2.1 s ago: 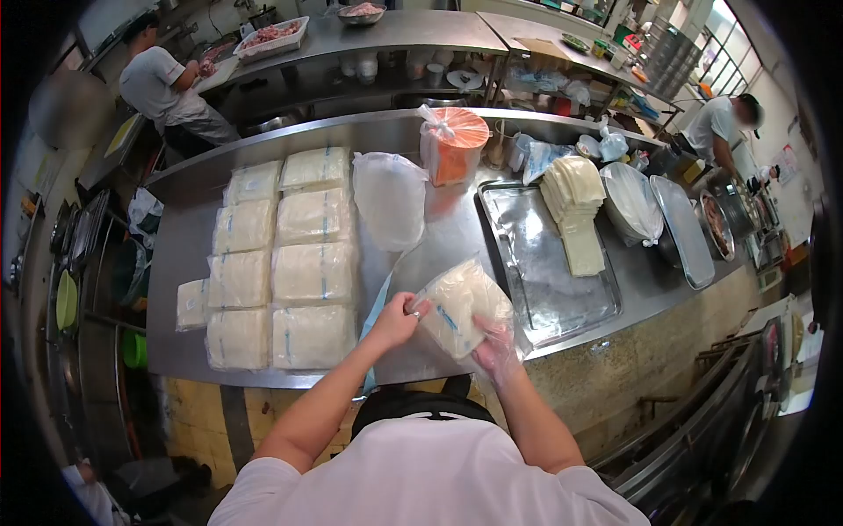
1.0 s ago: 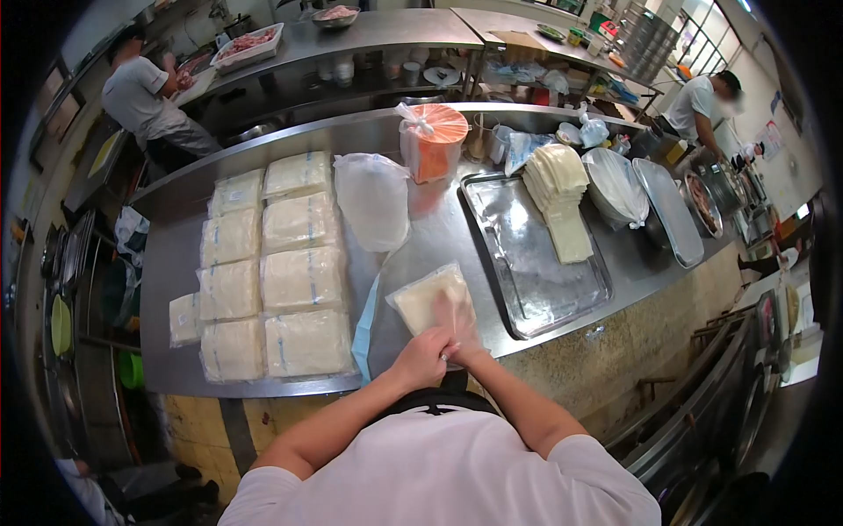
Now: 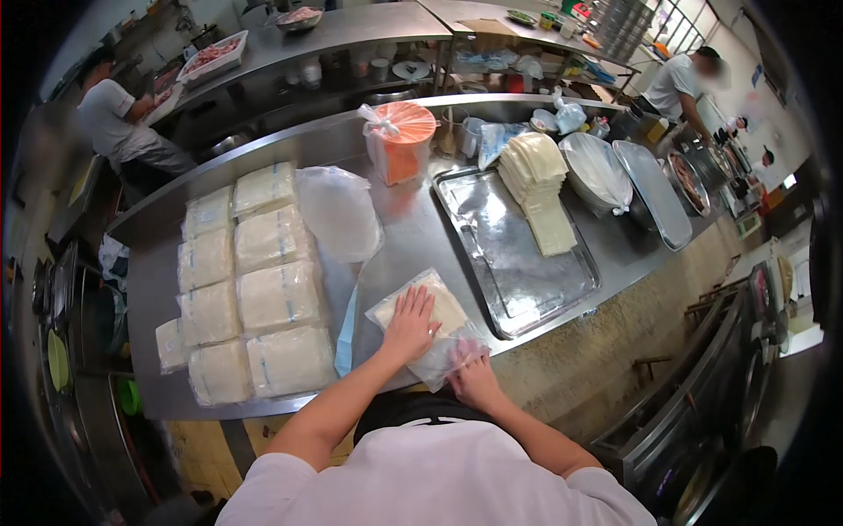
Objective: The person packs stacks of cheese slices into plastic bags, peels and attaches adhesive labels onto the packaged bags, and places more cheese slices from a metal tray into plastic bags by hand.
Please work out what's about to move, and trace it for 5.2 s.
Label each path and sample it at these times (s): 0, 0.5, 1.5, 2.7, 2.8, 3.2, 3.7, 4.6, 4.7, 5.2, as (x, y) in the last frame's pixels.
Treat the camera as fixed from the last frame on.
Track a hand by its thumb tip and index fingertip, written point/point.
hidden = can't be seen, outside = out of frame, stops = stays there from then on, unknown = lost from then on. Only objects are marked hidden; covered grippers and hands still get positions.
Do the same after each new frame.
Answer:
clear plastic bag of cheese slices: (421, 317) (424, 321) (417, 326) (407, 324) (407, 324) (409, 324) (412, 324) (409, 325) (409, 327) (405, 332)
left hand: (439, 324)/(429, 294) (425, 364)/(416, 365) (405, 367)/(397, 368) (362, 342)/(361, 341) (365, 347)/(366, 345) (370, 341)/(372, 337) (370, 336)/(367, 340) (366, 340)/(367, 338) (363, 340)/(367, 340) (345, 354)/(353, 350)
right hand: (450, 376)/(454, 350) (487, 340)/(490, 333) (448, 352)/(453, 336) (379, 326)/(374, 326) (379, 325)/(373, 325) (376, 325)/(373, 323) (377, 327)/(374, 321) (380, 328)/(373, 322) stops

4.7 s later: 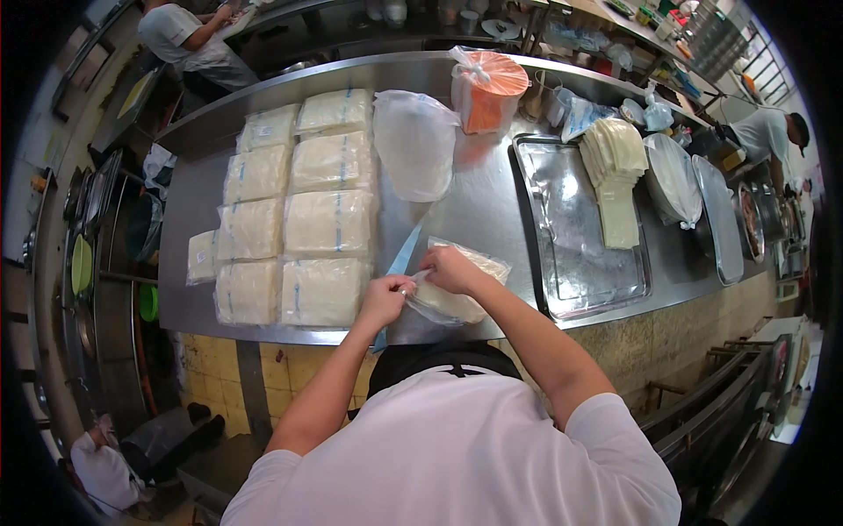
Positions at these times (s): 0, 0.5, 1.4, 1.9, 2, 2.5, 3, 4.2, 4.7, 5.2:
clear plastic bag of cheese slices: (460, 283) (455, 290) (455, 294) (452, 296) (451, 296) (449, 296) (447, 298) (450, 302) (450, 302) (447, 284)
left hand: (410, 286)/(413, 286) (389, 296)/(398, 294) (377, 352)/(384, 344) (356, 369)/(376, 374) (355, 371)/(379, 374) (367, 367)/(370, 367) (327, 401)/(324, 395) (425, 334)/(415, 322) (409, 333)/(421, 345) (456, 342)/(463, 298)
right hand: (431, 278)/(424, 269) (434, 282)/(423, 273) (435, 293)/(426, 277) (434, 295)/(425, 280) (434, 296)/(426, 280) (434, 296)/(425, 281) (446, 341)/(437, 334) (482, 329)/(492, 331) (484, 339)/(475, 344) (474, 296)/(491, 289)

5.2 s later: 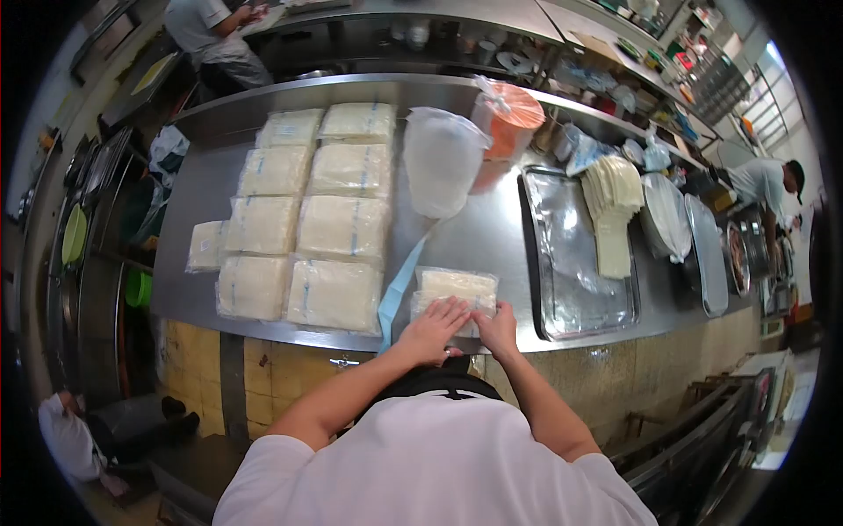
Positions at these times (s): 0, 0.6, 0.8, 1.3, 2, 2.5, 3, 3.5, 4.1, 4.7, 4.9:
clear plastic bag of cheese slices: (456, 296) (431, 290) (416, 300) (396, 294) (300, 179) (286, 127) stops
clear plastic bag with blue print: hidden hidden hidden hidden hidden hidden (418, 132) (506, 118) (474, 266) (469, 273) (475, 274)
left hand: (458, 352)/(469, 311) (400, 264)/(431, 272) (379, 264)/(417, 279) (364, 256)/(400, 271) (272, 178)/(279, 176) (291, 141)/(284, 121) (347, 153)/(342, 130) (412, 180)/(422, 172) (483, 271)/(476, 254) (492, 293)/(484, 286) (496, 291)/(489, 284)
right hand: (477, 311)/(493, 306) (459, 236)/(470, 224) (423, 252)/(426, 252) (405, 246)/(412, 245) (318, 173)/(329, 150) (322, 112)/(333, 91) (433, 105)/(447, 115) (610, 104)/(592, 110) (602, 266)/(608, 264) (604, 247)/(615, 238) (608, 244)/(615, 235)

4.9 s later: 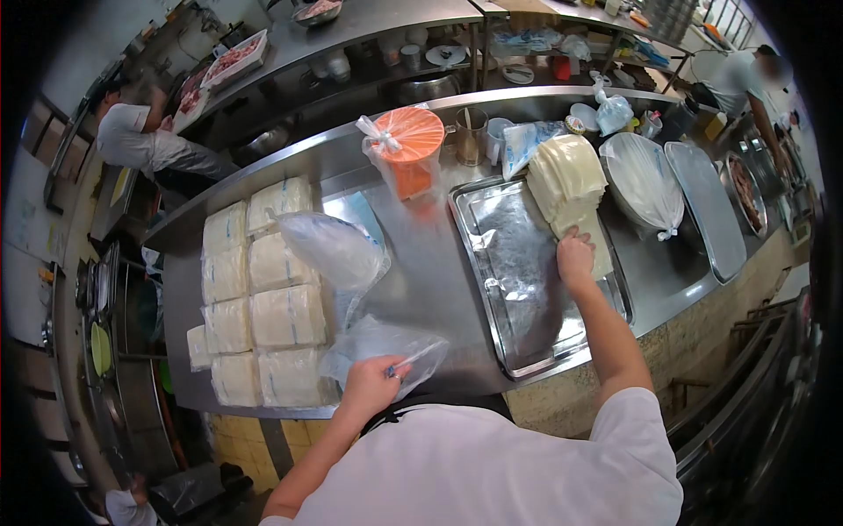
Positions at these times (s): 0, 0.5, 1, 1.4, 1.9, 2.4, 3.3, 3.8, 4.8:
clear plastic bag with blue print: (382, 355) (386, 355) (391, 318) (388, 324) (390, 324) (398, 328) (355, 328) (408, 327) (398, 349)
stack of pale cheese slices: (587, 247) (623, 250) (501, 352) (426, 395) (444, 354) (429, 339) (404, 363) (435, 332) (414, 340)
left hand: (407, 368)/(403, 359) (394, 359)/(391, 352) (398, 315)/(398, 310) (402, 334)/(406, 322) (384, 365)/(383, 350) (382, 355)/(381, 340) (422, 328)/(431, 318) (405, 379)/(403, 378) (437, 362)/(429, 348)
right hand: (573, 245)/(580, 232) (644, 257)/(641, 236) (531, 379)/(515, 338) (435, 408)/(426, 369) (449, 363)/(448, 338) (426, 345)/(435, 323) (395, 355)/(401, 336) (443, 333)/(440, 315) (429, 335)/(418, 332)

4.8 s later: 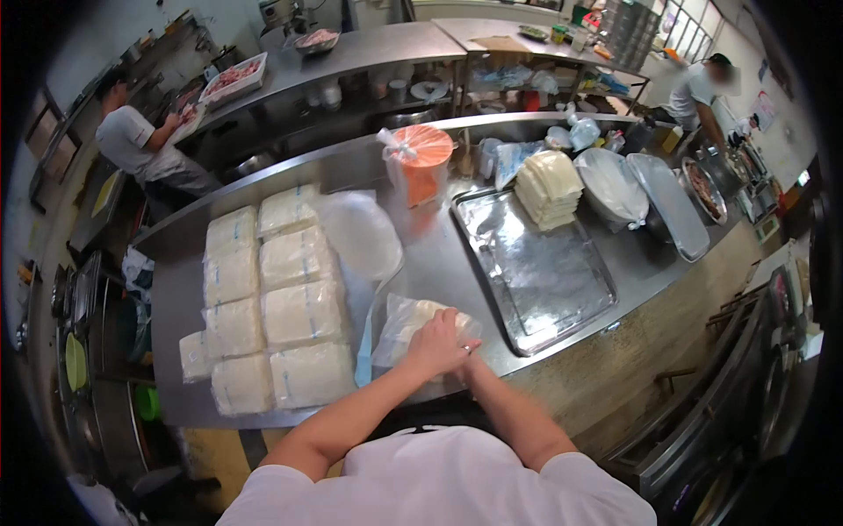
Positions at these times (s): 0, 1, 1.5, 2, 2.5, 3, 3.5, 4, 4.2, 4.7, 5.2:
clear plastic bag with blue print: (421, 333) (441, 328) (439, 322) (429, 323) (438, 359) (458, 371) (457, 364) (481, 314) (446, 320) (434, 320) (440, 333)
stack of pale cheese slices: (429, 330) (439, 328) (435, 320) (424, 320) (425, 355) (444, 366) (444, 361) (472, 305) (443, 308) (435, 311) (440, 324)
left hand: (467, 332)/(458, 320) (499, 360)/(503, 351) (457, 386)/(453, 386) (457, 396)/(454, 397) (412, 317)/(416, 326) (429, 326)/(430, 327) (409, 317)/(413, 322) (398, 351)/(401, 361) (395, 341)/(398, 352) (434, 369)/(427, 343) (434, 347)/(431, 327)
right hand: (446, 322)/(433, 322) (457, 333)/(442, 336) (447, 321)/(440, 318) (440, 320)/(431, 322) (446, 347)/(431, 341) (468, 360)/(453, 353) (462, 358)/(453, 353) (476, 323)/(478, 310) (428, 338)/(428, 300) (464, 364)/(461, 342) (460, 350)/(465, 323)

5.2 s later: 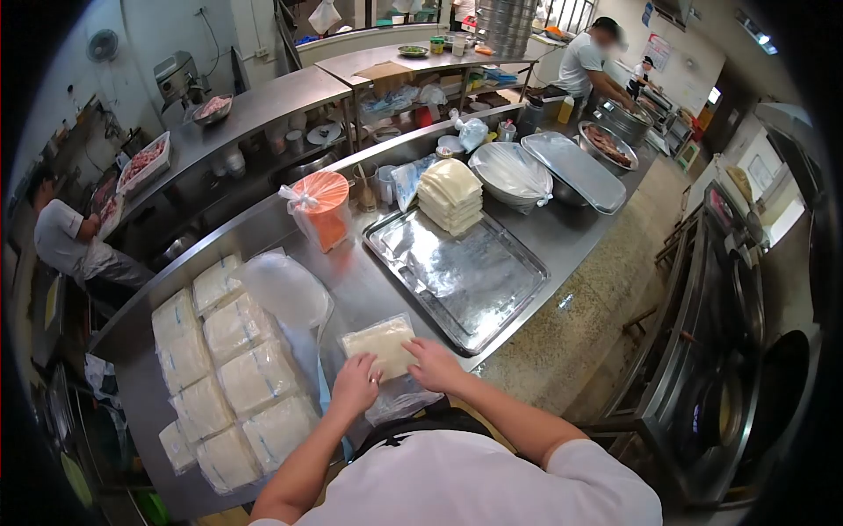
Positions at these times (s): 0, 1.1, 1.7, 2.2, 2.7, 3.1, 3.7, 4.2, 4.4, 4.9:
clear plastic bag with blue print: (383, 358) (386, 366) (376, 365) (376, 358) (378, 357) (378, 359) (381, 363) (351, 403) (336, 428) (214, 468)
stack of pale cheese slices: (381, 350) (383, 357) (376, 362) (377, 357) (378, 356) (378, 359) (381, 363) (351, 403) (336, 428) (214, 468)
left hand: (382, 372)/(373, 355) (370, 406)/(373, 410) (392, 399)/(391, 384) (402, 393)/(392, 362) (405, 396)/(393, 359) (399, 390)/(388, 355) (356, 360)/(373, 352) (322, 405)/(347, 390) (295, 425)/(323, 410) (215, 495)/(222, 473)
right hand: (407, 367)/(404, 342) (421, 388)/(426, 396) (414, 353)/(406, 359) (406, 370)/(408, 348) (405, 360)/(419, 360) (393, 352)/(403, 352) (392, 346)/(387, 345) (351, 380)/(349, 388) (313, 387)/(318, 388) (191, 444)/(191, 434)

